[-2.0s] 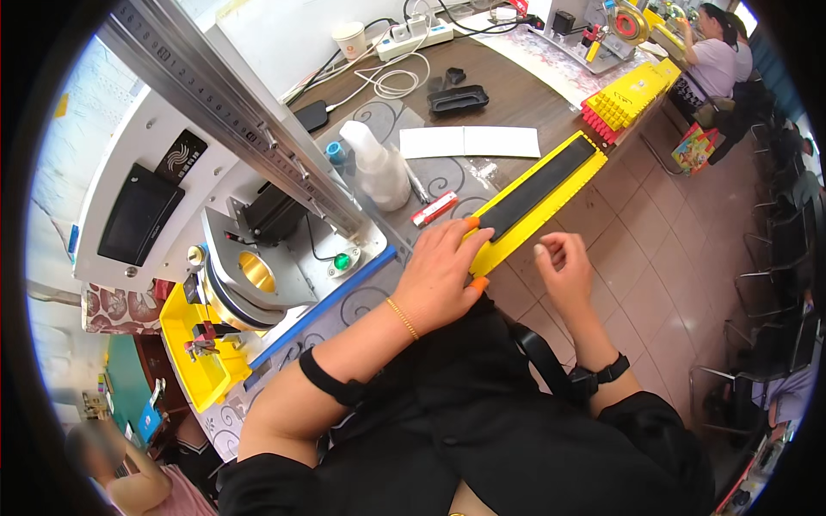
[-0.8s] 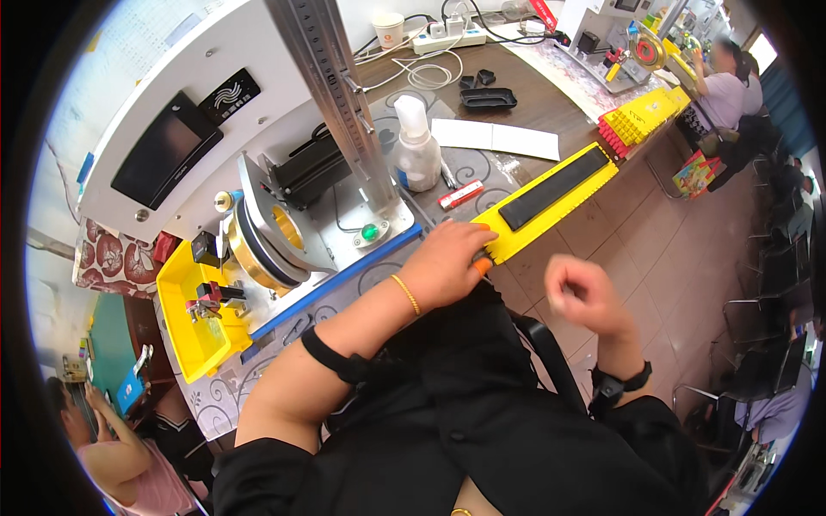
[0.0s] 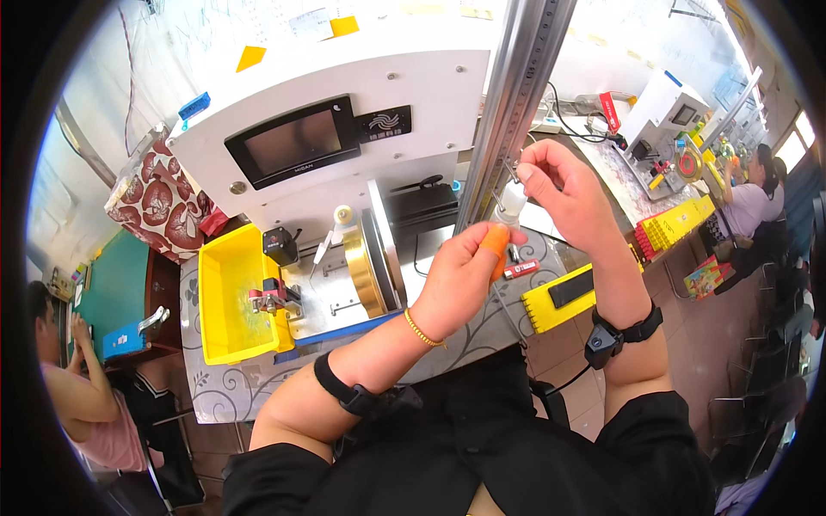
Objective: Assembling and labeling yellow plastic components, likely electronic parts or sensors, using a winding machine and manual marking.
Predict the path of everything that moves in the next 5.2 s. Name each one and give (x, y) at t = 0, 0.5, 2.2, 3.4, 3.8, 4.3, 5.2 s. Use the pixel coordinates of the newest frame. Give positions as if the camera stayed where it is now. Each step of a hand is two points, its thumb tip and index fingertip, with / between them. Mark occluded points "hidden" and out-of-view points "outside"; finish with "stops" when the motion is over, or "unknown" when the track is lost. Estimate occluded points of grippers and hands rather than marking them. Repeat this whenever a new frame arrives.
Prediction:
left hand: (501, 231)/(521, 245) (502, 256)/(516, 269) unknown
right hand: (524, 170)/(523, 171) (533, 179)/(537, 175) (523, 195)/(517, 191) (501, 261)/(488, 259) (462, 251)/(451, 253) (402, 261)/(392, 246) (347, 331)/(325, 299)

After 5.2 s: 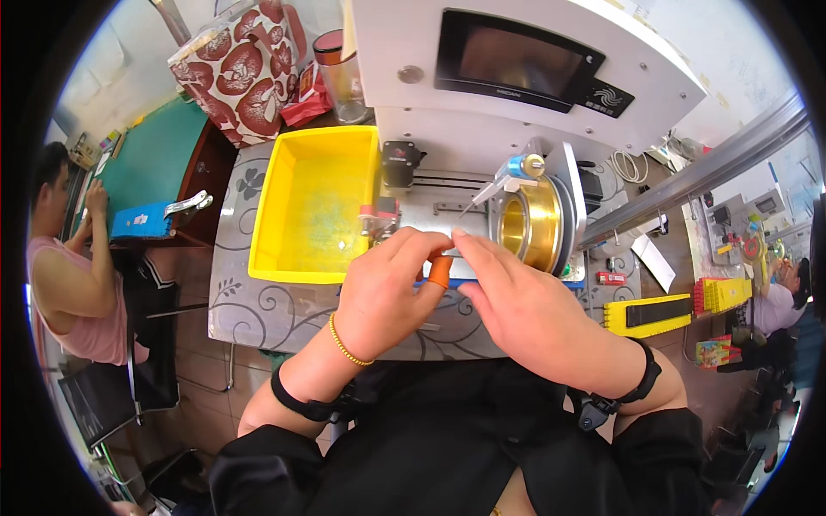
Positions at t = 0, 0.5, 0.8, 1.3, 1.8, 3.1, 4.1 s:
left hand: (437, 264)/(443, 251) (364, 238)/(368, 216) (396, 281)/(401, 273) (459, 295)/(471, 276) (438, 213)/(459, 202) (467, 228)/(470, 227) (395, 245)/(409, 246)
right hand: (479, 293)/(471, 250) (447, 252)/(449, 245) (427, 227)/(438, 226) (464, 191)/(475, 185) (520, 151)/(549, 155) (493, 245)/(488, 212) (488, 295)/(489, 274)

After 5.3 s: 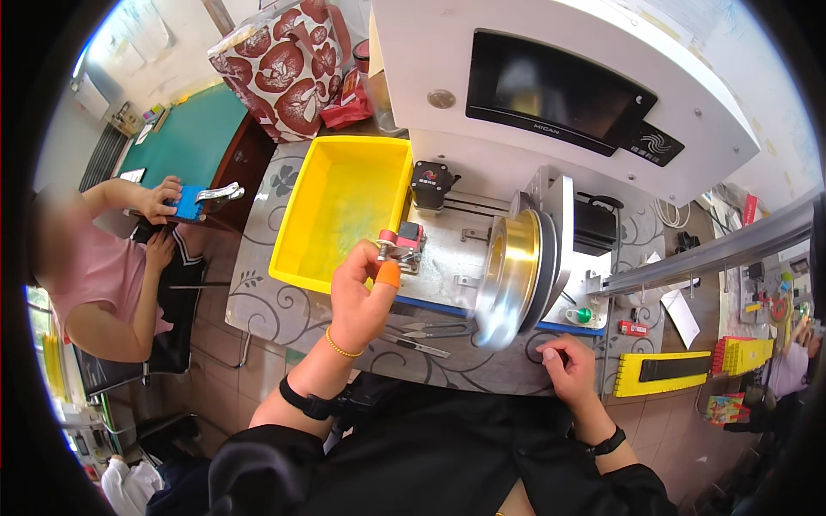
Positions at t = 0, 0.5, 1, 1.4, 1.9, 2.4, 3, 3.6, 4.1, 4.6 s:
small white glue bottle: hidden hidden hidden hidden hidden hidden hidden (715, 293) (603, 325) (391, 291)
left hand: (391, 269)/(383, 272) (392, 266)/(384, 272) (393, 265)/(384, 269) (392, 264)/(384, 270) (392, 266)/(384, 271) (391, 267)/(383, 272) (372, 259)/(372, 266) (386, 266)/(390, 270) (410, 284)/(407, 277) (420, 296)/(410, 279)

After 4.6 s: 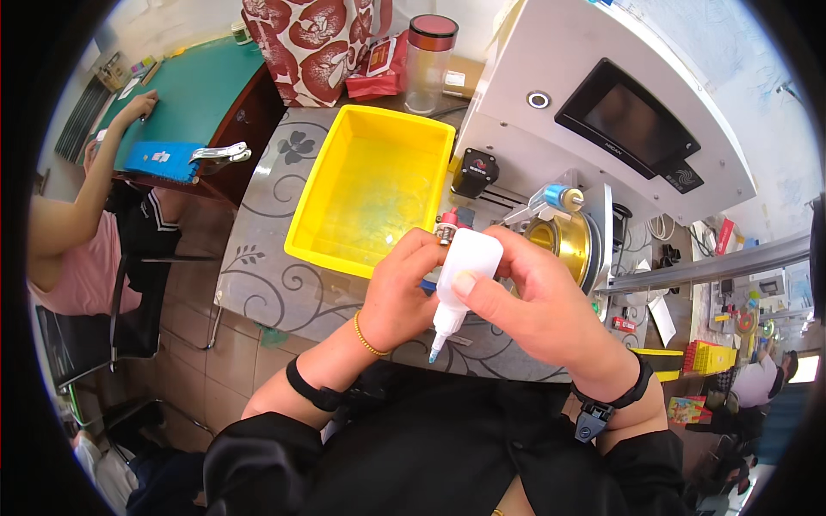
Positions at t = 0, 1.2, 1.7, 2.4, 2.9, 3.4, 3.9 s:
small white glue bottle: (465, 277) hidden (568, 218) (585, 218) (623, 245) (722, 330) hidden
left hand: (456, 283)/(452, 265) (457, 277)/(453, 270) (456, 276)/(453, 270) (456, 274)/(453, 268) (453, 275)/(450, 271) (428, 268)/(426, 266) (432, 266)/(432, 262)

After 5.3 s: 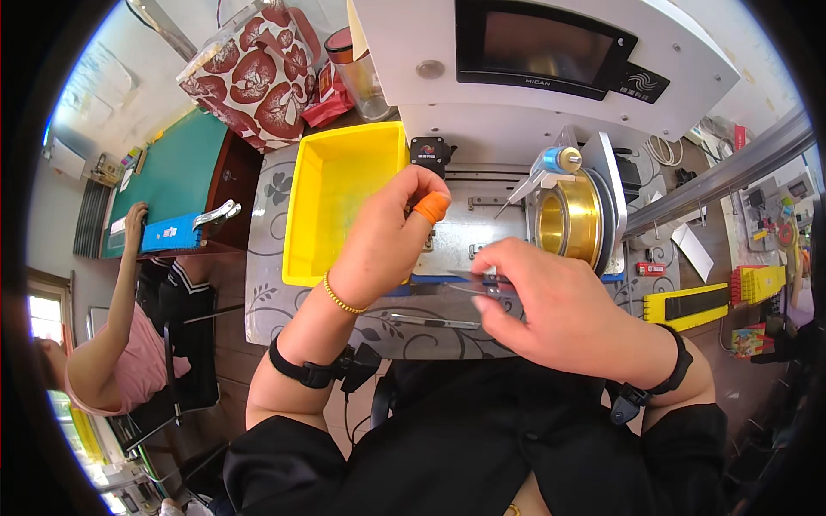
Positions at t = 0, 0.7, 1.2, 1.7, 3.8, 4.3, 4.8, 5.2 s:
grey metal thread snips: (483, 286) (460, 224) (456, 224) (461, 277) (488, 303) stops
left hand: (443, 201)/(442, 201) (445, 193)/(443, 194) (447, 194)/(446, 194) (437, 185)/(436, 187) (352, 227)/(345, 213) (376, 235)/(371, 218) (366, 230)/(357, 213) (358, 232)/(326, 199)
right hand: (490, 305)/(495, 276) (467, 243)/(490, 237) (464, 241)/(487, 237) (473, 285)/(485, 263) (458, 232)/(458, 214) (461, 229)/(458, 218) (472, 230)/(467, 223) (470, 231)/(471, 225)

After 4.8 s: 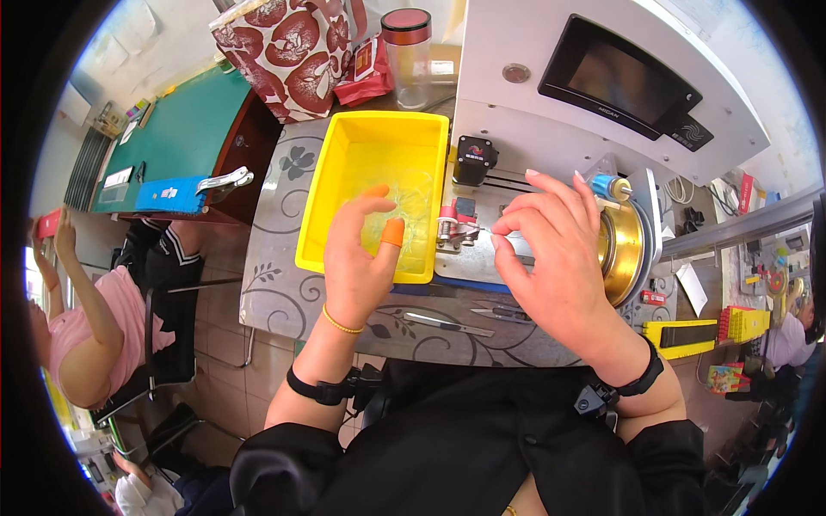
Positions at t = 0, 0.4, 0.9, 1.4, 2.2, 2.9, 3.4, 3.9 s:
left hand: (394, 225)/(387, 205) (384, 225)/(354, 184) (373, 217)/(364, 195) (374, 216)/(368, 198) (675, 300)/(674, 260) (653, 301)/(647, 310) (621, 320)/(618, 333) (623, 325)/(617, 338)
right hand: (511, 241)/(510, 234) (510, 242)/(514, 237) (511, 239)/(516, 235) (526, 245)/(531, 240) (710, 261)/(708, 249) (714, 256)/(716, 253) (689, 271)/(689, 269) (698, 263)/(699, 259)

